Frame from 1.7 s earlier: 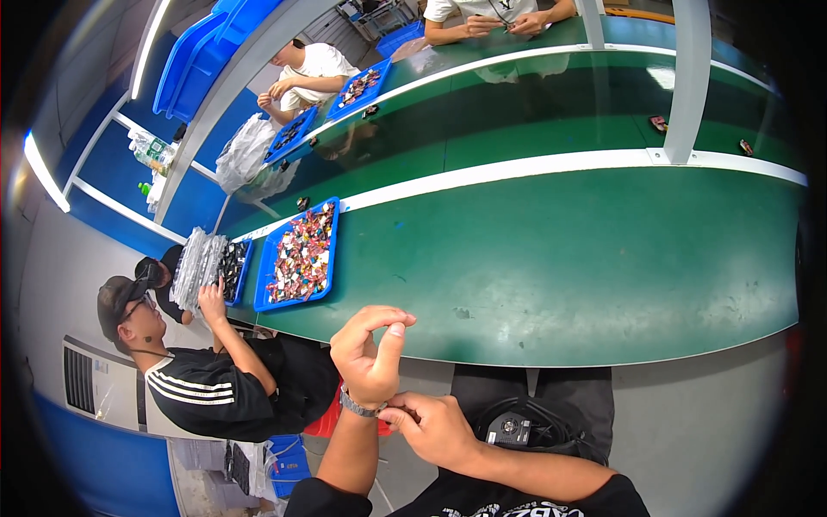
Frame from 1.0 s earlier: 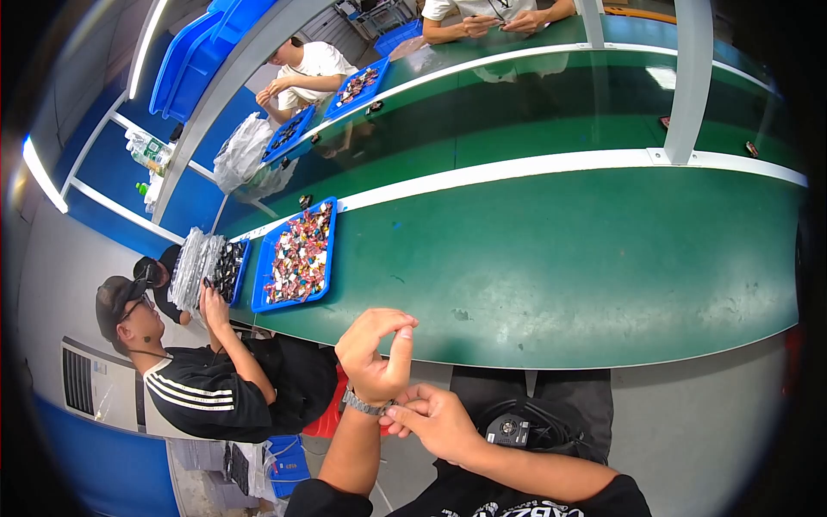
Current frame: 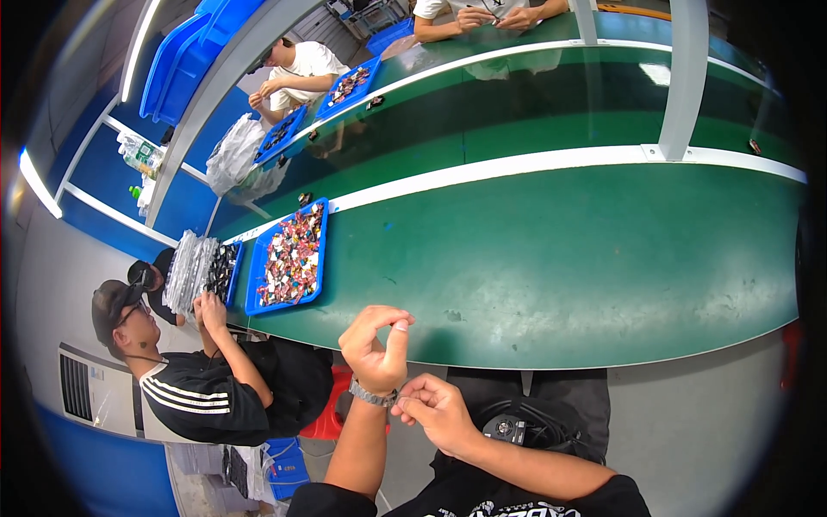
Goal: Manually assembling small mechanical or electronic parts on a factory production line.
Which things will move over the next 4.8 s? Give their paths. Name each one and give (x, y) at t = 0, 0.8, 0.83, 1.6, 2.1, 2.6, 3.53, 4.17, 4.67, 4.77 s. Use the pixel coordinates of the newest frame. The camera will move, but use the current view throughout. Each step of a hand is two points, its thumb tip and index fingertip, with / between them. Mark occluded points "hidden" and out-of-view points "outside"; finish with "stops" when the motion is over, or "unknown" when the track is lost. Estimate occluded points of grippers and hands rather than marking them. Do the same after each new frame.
silver metal wristwatch: (371, 396) (371, 400) (371, 401) (439, 405) (491, 399) (475, 423) (475, 423) (481, 418) (476, 409) (477, 406)
left hand: (400, 319)/(403, 317) (390, 316)/(394, 313) (390, 316)/(394, 312) (433, 411)/(455, 413) (482, 402)/(475, 407) (464, 425)/(459, 429) (461, 414)/(457, 422) (458, 413)/(457, 423) (457, 405)/(452, 415) (456, 402)/(451, 412)
right hand: (399, 402)/(399, 398) (402, 406)/(400, 397) (400, 409)/(399, 398) (468, 404)/(484, 394) (484, 413)/(504, 397) (471, 433)/(486, 421) (462, 426)/(472, 408) (463, 425)/(473, 409) (456, 416)/(469, 400) (457, 413)/(475, 400)

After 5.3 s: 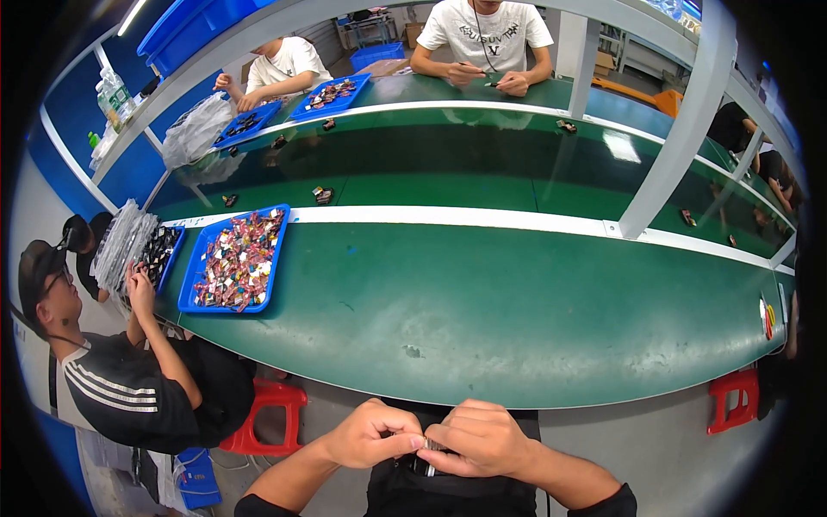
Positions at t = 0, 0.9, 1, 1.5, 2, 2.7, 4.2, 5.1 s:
silver metal wristwatch: (426, 446) (427, 438) (429, 438) (390, 390) (336, 278) (322, 268) stops
small black wired electronic part: (323, 195) (323, 195) (323, 195) (323, 195) (323, 195) (352, 185) (455, 229) (475, 220)
left hand: (419, 440)/(414, 449) (420, 435)/(416, 443) (421, 433)/(417, 441) (396, 401)/(403, 383) (332, 282)/(337, 272) (373, 198)/(353, 201) (454, 260)/(467, 234) (457, 256)/(469, 241)
right hand: (421, 451)/(433, 436) (421, 448)/(444, 436) (423, 446)/(444, 433) (415, 397)/(426, 377) (371, 282)/(371, 266) (471, 262)/(468, 252) stops

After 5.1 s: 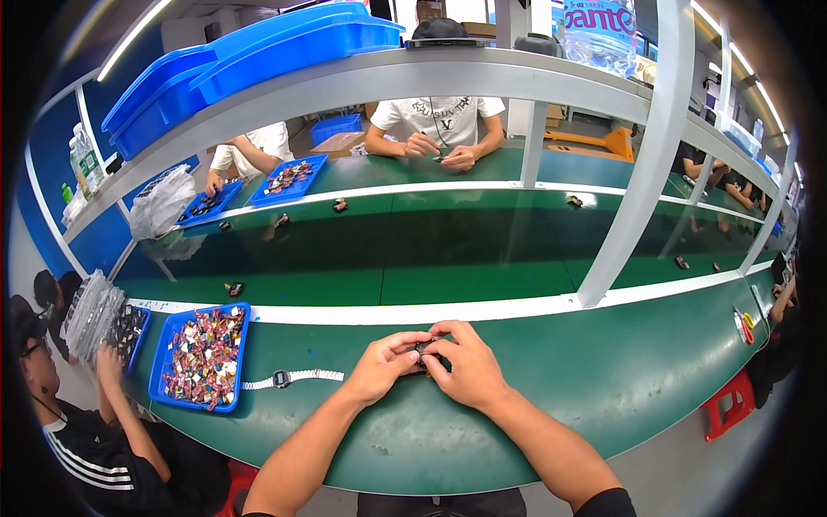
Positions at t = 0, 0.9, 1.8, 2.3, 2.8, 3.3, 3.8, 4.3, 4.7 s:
small black wired electronic part: (426, 354) (428, 351) (422, 348) (426, 347) (425, 352) (434, 353) (439, 352) (431, 344) (483, 315)
left hand: (419, 354)/(430, 336) (412, 349)/(426, 335) (411, 346)/(422, 331) (409, 348)/(419, 333) (416, 345)/(423, 333) (415, 347)/(422, 332) (401, 342)/(408, 331) (396, 333)/(401, 319) (392, 338)/(399, 331)
right hand: (431, 360)/(430, 353) (426, 359)/(424, 350) (425, 359)/(419, 347) (424, 358)/(420, 346) (430, 349)/(429, 341) (429, 355)/(430, 348) (421, 354)/(420, 346) (409, 353)/(412, 332) (471, 281)/(484, 272)

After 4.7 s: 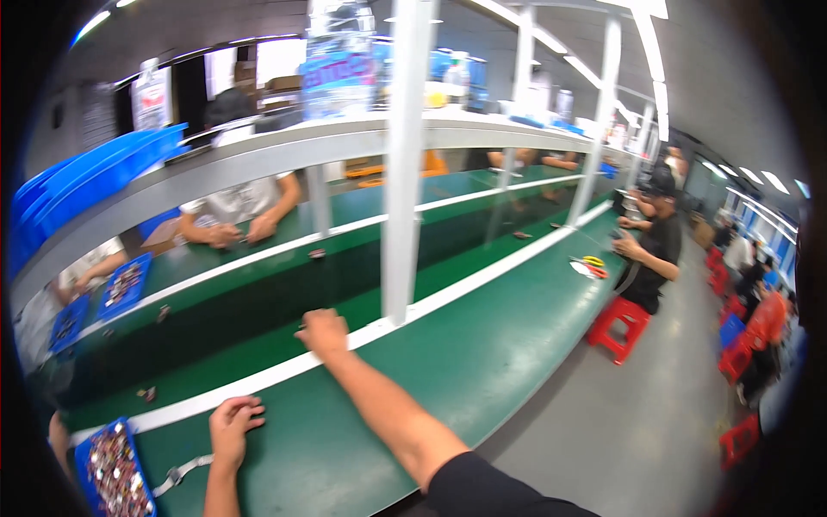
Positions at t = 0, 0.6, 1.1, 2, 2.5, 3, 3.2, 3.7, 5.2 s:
small black wired electronic part: (294, 365) (341, 314) stops
small black wired electronic part: (146, 394) (157, 385) (163, 380) (239, 407) (242, 406) (253, 406) stops
left hand: (247, 408)/(251, 400) (187, 382)/(172, 373) (159, 386)/(139, 372) (259, 417)/(239, 370) (261, 407)/(259, 376) (271, 405)/(272, 387) (269, 404)/(271, 387) (269, 407)/(271, 388) (262, 406)/(269, 393)
right hand: (300, 336)/(309, 325) (299, 380)/(299, 373) (283, 384)/(282, 383) (277, 407)/(269, 393) (276, 406)/(269, 392) (280, 402)/(266, 390) (281, 401)/(267, 389) (286, 410)/(276, 403) (277, 412)/(270, 405)

